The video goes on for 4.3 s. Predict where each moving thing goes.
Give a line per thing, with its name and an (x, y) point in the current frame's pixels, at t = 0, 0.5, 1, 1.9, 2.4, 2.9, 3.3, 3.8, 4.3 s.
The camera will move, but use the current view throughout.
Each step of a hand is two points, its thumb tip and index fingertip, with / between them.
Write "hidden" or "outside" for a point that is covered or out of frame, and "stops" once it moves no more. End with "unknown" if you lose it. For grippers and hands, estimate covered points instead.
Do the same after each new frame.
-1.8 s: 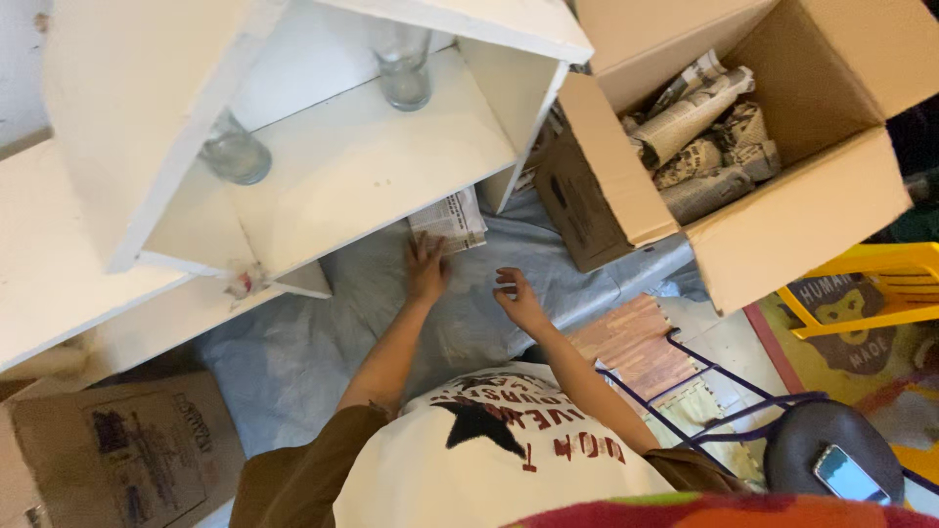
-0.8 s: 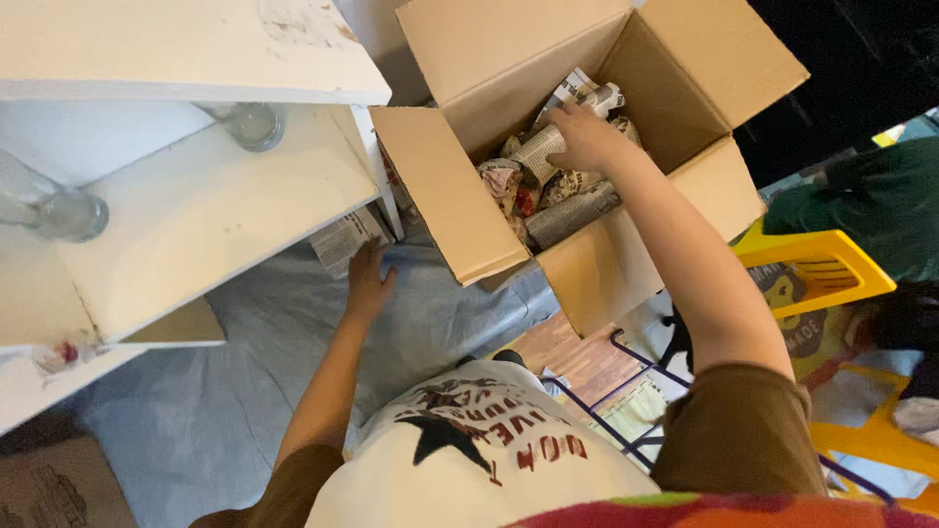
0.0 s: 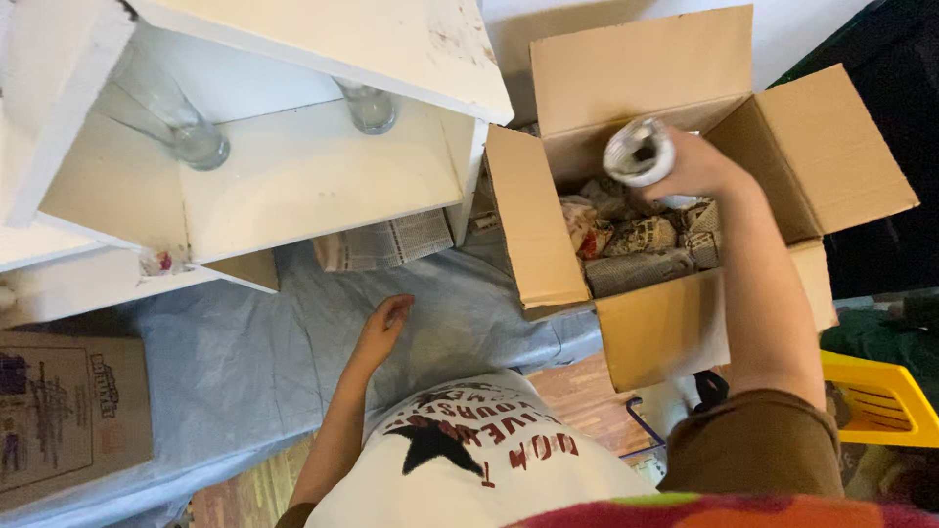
newspaper wrapping sheet with photo: (643, 155) (738, 191) (426, 282) (381, 310) (382, 306) (379, 321) (386, 324) (394, 307) (384, 309)
left hand: (406, 312)/(411, 298) (433, 298)/(444, 286) (430, 340)/(387, 267) (400, 333)/(372, 286) (388, 338)/(361, 290) (389, 354)/(369, 299) (390, 361)/(372, 302) (395, 360)/(377, 297) (402, 332)/(370, 292)
right hand: (640, 198)/(632, 140) (718, 256)/(756, 165) (404, 306)/(425, 272) (403, 315)/(396, 287) (417, 281)/(419, 266) (399, 313)/(381, 303) (411, 310)/(387, 278) (411, 251)/(410, 246) (402, 288)/(404, 287)

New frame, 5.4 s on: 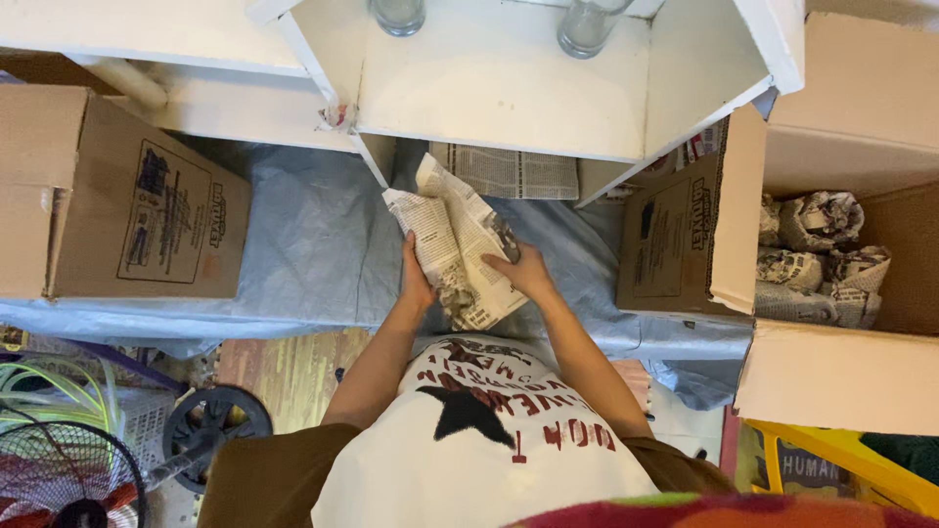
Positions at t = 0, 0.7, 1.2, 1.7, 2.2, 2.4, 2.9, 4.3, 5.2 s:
tall ribbed clear glass: hidden hidden hidden hidden (463, 235) (498, 197) (525, 6) (474, 31) (474, 31)
tall clear glass with thick base: (588, 26) (588, 26) (588, 26) (588, 26) (588, 26) (588, 26) (588, 26) outside outside
newspaper wrapping sheet with photo: (458, 245) (514, 239) (516, 232) (531, 241) (492, 234) (460, 239) (457, 233) stops
left hand: (410, 233)/(439, 228) (423, 228)/(447, 225) (391, 229)/(425, 223) (427, 237)/(443, 224) (392, 230)/(406, 231) (361, 236)/(376, 232) (358, 247)/(377, 240) (367, 252)/(384, 245) (364, 252)/(383, 245)
right hand: (486, 259)/(501, 246) (587, 248)/(584, 240) (610, 250)/(633, 236) (443, 253)/(462, 221) (458, 252)/(465, 233) (489, 221)/(485, 183) (487, 39)/outside (546, 16)/outside (463, 14)/outside

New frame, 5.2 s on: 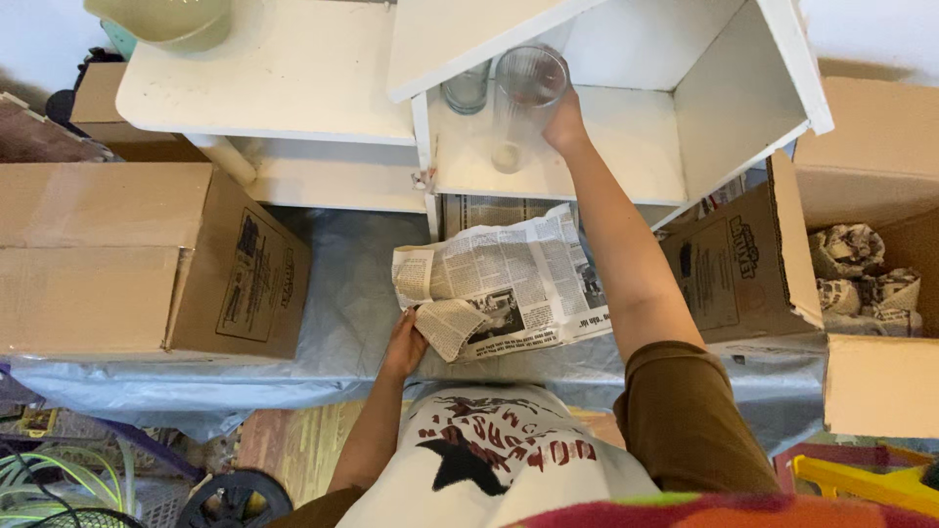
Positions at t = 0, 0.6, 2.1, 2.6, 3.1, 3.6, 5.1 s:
tall ribbed clear glass: (522, 109) (522, 109) (599, 57) (578, 111) stops
tall clear glass with thick base: (540, 70) hidden (520, 112) stops
newspaper wrapping sheet with photo: (502, 283) (502, 280) (503, 285) (503, 285) (499, 289) (509, 288) (529, 327)
left hand: (410, 307)/(425, 300) (411, 305)/(422, 295) (413, 309)/(424, 301) (413, 309)/(425, 300) (440, 349)/(437, 329) (506, 341)/(494, 313) (479, 345)/(462, 316)
right hand: (508, 96)/(537, 46) (527, 153)/(547, 84) (557, 87)/(600, 52) (582, 123)/(644, 93) (485, 348)/(487, 338) (496, 393)/(483, 363) (498, 355)/(505, 321)

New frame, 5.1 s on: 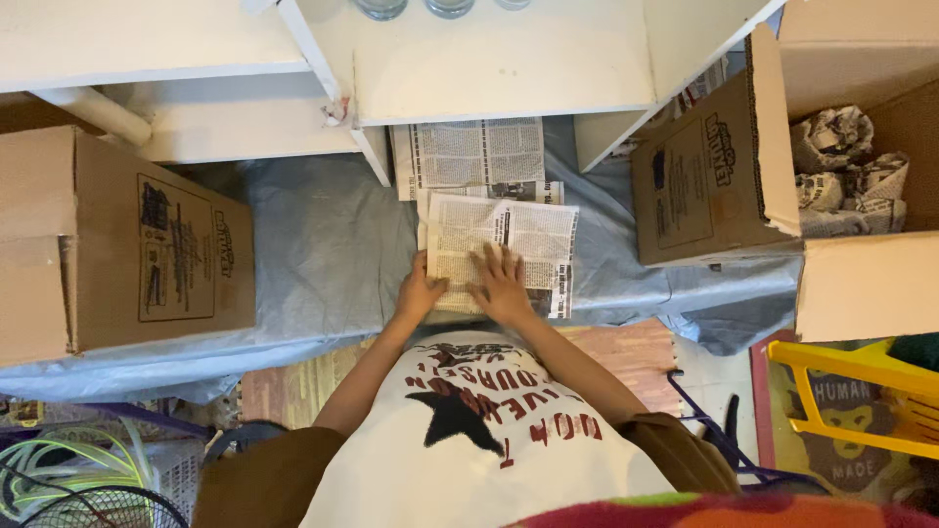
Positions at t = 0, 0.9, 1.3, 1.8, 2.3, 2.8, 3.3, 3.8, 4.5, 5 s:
newspaper wrapping sheet with photo: (499, 252) (481, 235) (488, 226) (507, 228) (505, 244) (502, 238) (496, 242) (498, 241) (496, 247) (510, 248)
left hand: (449, 278)/(428, 249) (435, 271)/(421, 269) (443, 257)/(445, 266) (523, 300)/(521, 289) (492, 234)/(492, 227) (457, 238)/(458, 242) (469, 265)/(456, 262) (461, 257)/(432, 243) (471, 272)/(475, 275) (523, 271)/(512, 251)
right hand: (469, 286)/(472, 250) (460, 262)/(456, 230) (473, 292)/(469, 256) (527, 307)/(518, 284) (546, 278)/(541, 261) (551, 229)/(550, 231) (532, 239)/(538, 208) (505, 249)/(505, 217) (520, 248)/(541, 202) (526, 297)/(516, 283)

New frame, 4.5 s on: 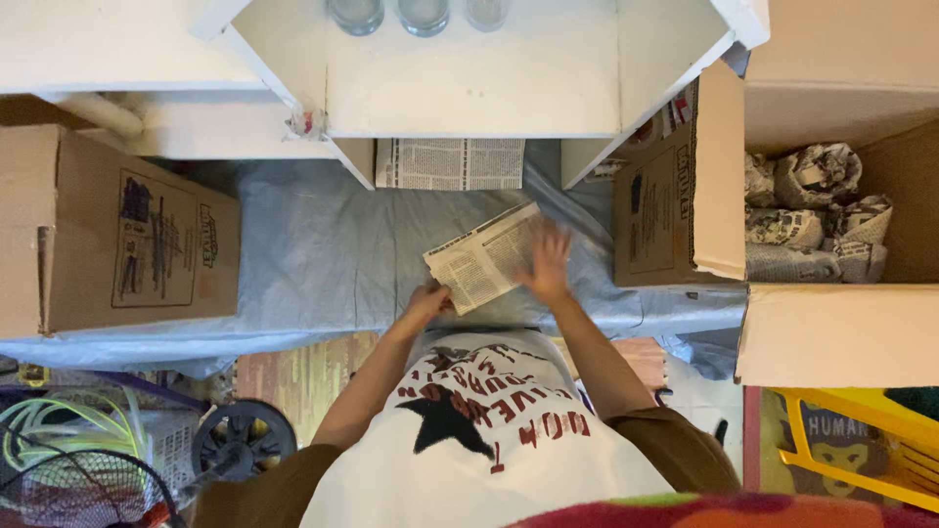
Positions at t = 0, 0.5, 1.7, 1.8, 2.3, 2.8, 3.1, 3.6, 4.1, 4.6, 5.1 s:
newspaper wrapping sheet with photo: (483, 258) (493, 261) (487, 252) (486, 252) (498, 243) (506, 222) (508, 230) (521, 261) hidden hidden hidden
folded newspaper sheet: (449, 163) (449, 163) (449, 163) (449, 163) (490, 167) (463, 196) (479, 200) (510, 206) (511, 209) (516, 188) (528, 180)
left hand: (455, 281)/(461, 283) (501, 287)/(493, 265) (477, 251)/(465, 245) (481, 250)/(463, 237) (453, 169)/(407, 176) (425, 226)/(418, 210) (435, 233)/(431, 220) (501, 255)/(506, 228) (499, 253)/(508, 229) (495, 194)/(498, 180) (474, 225)/(479, 221)
right hand: (505, 261)/(529, 218) (508, 310)/(498, 295) (486, 284)/(495, 239) (492, 295)/(492, 253) (524, 268)/(513, 254) (527, 221)/(507, 214) (526, 234)/(510, 220) (503, 233)/(503, 210) (501, 238)/(509, 204) (502, 226)/(483, 198) (519, 168)/(510, 141)

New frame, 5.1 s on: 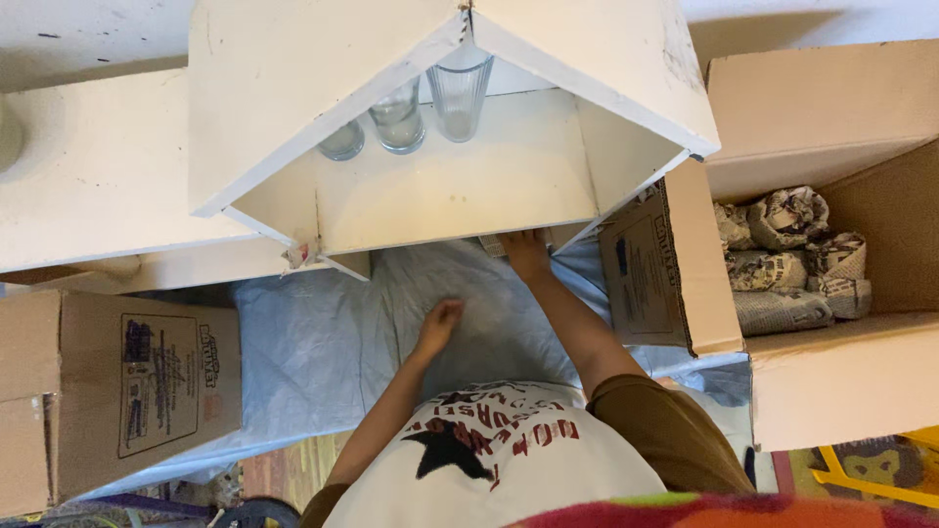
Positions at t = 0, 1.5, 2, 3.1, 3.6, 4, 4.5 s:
folded newspaper sheet: (511, 242) (493, 223) (474, 224) stops
small red-printed newspaper bundle: hidden (721, 273) (721, 273) (582, 331) (478, 316) (474, 322) (470, 312)
left hand: (465, 298)/(469, 292) (516, 267)/(510, 234) (510, 278)/(506, 244) (485, 305)/(489, 294) (471, 348)/(453, 319) (467, 353)/(452, 321) (455, 345)/(449, 321)
right hand: (501, 238)/(488, 214) (652, 449)/(631, 422) (713, 261)/(702, 207) (624, 338)/(613, 328) (484, 332)/(494, 295) (470, 337)/(487, 308) (470, 331)/(488, 303)

